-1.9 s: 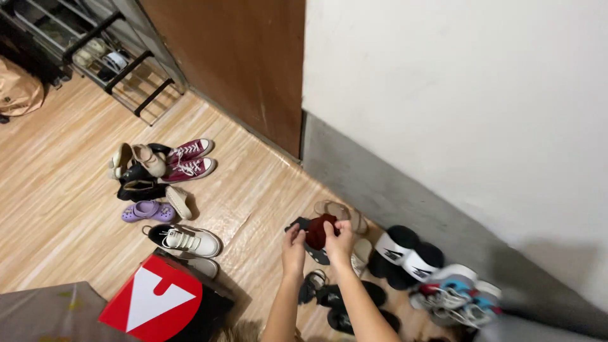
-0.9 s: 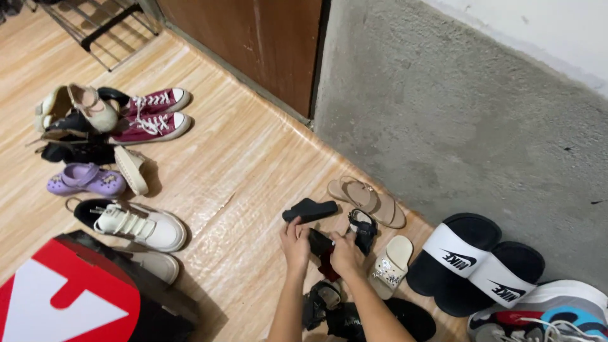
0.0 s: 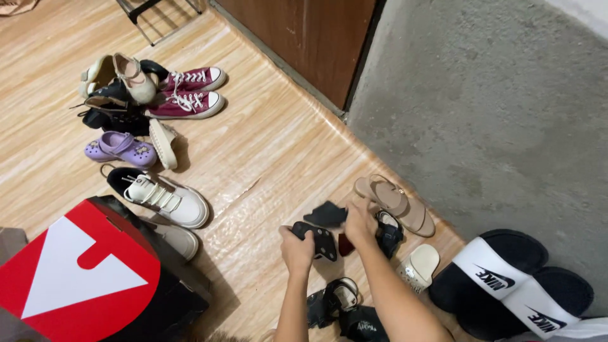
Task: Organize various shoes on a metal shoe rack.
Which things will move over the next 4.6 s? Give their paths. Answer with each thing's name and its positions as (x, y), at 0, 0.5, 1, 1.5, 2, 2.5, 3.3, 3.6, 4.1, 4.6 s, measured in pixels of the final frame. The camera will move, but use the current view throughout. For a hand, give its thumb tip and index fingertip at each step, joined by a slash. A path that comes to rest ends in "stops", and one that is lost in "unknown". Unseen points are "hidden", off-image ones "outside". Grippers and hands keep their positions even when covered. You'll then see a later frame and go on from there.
dark red cloth: (345, 244) (346, 239) (365, 263) (362, 260) (349, 260) (306, 173) hidden hidden hidden outside
small black Adidas slide: (327, 215) (339, 214) (341, 219) (337, 215) (332, 209) (298, 120) hidden outside outside outside
small black slide with white striped strap: (316, 239) (313, 213) (311, 214) (309, 211) (309, 210) (275, 173) (124, 97) (93, 62) outside (16, 18)
small black strappy sandal: (388, 233) (388, 233) (379, 226) (372, 225) (349, 216) hidden hidden hidden hidden hidden
left hand: (308, 230)/(292, 229) (325, 207)/(318, 215) (339, 225)/(329, 228) (334, 220)/(325, 224) (325, 224)/(315, 223) (227, 95)/(211, 99) unknown
right hand: (346, 222)/(348, 206) (353, 232)/(361, 219) (378, 237)/(386, 217) (375, 232)/(379, 226) (348, 224)/(352, 218) (297, 130)/(308, 111) unknown

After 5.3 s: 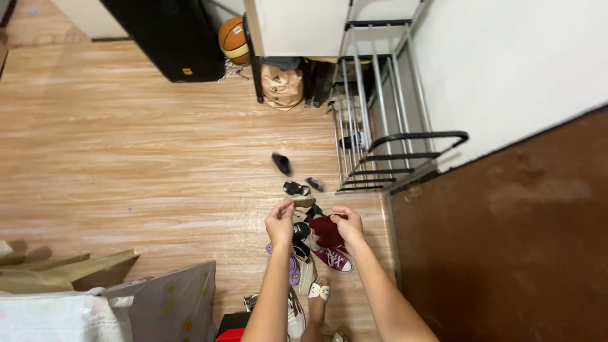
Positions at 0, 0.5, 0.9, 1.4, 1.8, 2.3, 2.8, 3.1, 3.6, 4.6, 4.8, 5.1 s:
dark red cloth: (326, 231) (365, 302) outside outside outside outside outside outside outside outside outside outside
left hand: (291, 206)/(290, 202) (323, 270)/(325, 265) (349, 338)/(354, 332) outside outside outside outside outside outside outside outside outside
right hand: (332, 216)/(331, 208) (376, 291)/(374, 281) outside outside outside outside outside outside outside outside outside outside

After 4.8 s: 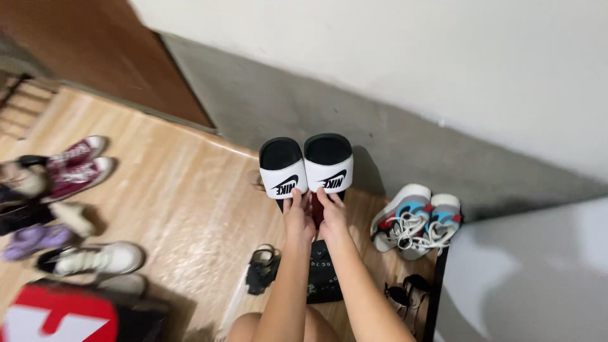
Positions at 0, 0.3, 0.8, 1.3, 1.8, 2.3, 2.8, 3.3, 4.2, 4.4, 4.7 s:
dark red cloth: (316, 209) (280, 214) (103, 244) outside outside outside outside outside outside outside outside
black and white Nike slide: (283, 177) (213, 159) outside hidden hidden hidden outside outside stops
black and white Nike slide: (329, 172) (297, 156) (165, 122) outside outside outside outside outside stops
left hand: (294, 190)/(293, 185) (243, 181)/(246, 176) (36, 192)/(75, 186) outside outside outside outside outside outside outside outside
right hand: (320, 190)/(321, 184) (283, 176)/(280, 172) (73, 149)/(90, 145) outside outside outside outside outside outside outside outside

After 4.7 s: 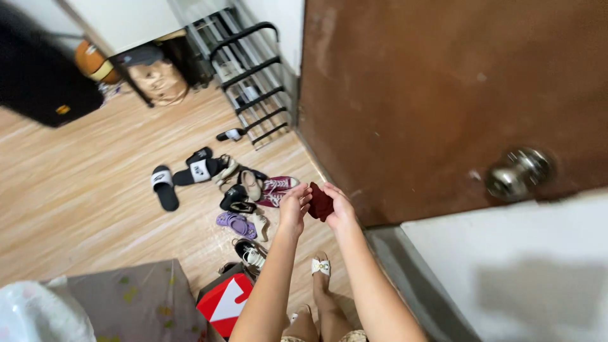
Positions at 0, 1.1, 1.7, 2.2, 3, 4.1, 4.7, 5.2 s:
dark red cloth: (319, 202) outside outside outside outside outside outside outside
left hand: (301, 190)/(306, 183) (436, 335)/(442, 334) outside outside outside outside outside (331, 333)/(337, 338)
right hand: (327, 188)/(326, 183) outside outside outside outside outside outside outside/(359, 322)

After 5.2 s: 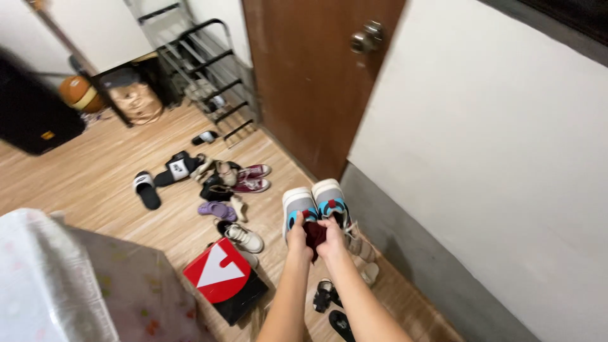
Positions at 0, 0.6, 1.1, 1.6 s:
dark red cloth: (314, 236) (248, 177) (234, 140) (220, 124)
gray, blue and red sneaker: (299, 211) (229, 159) (211, 135) (198, 125)
gray, blue and red sneaker: (331, 203) (248, 137) (223, 101) (205, 87)
left hand: (298, 211)/(306, 219) (226, 159)/(236, 159) (210, 136)/(221, 137) (199, 128)/(210, 127)
right hand: (321, 219)/(324, 205) (248, 161)/(252, 149) (228, 125)/(231, 119) (213, 111)/(217, 108)

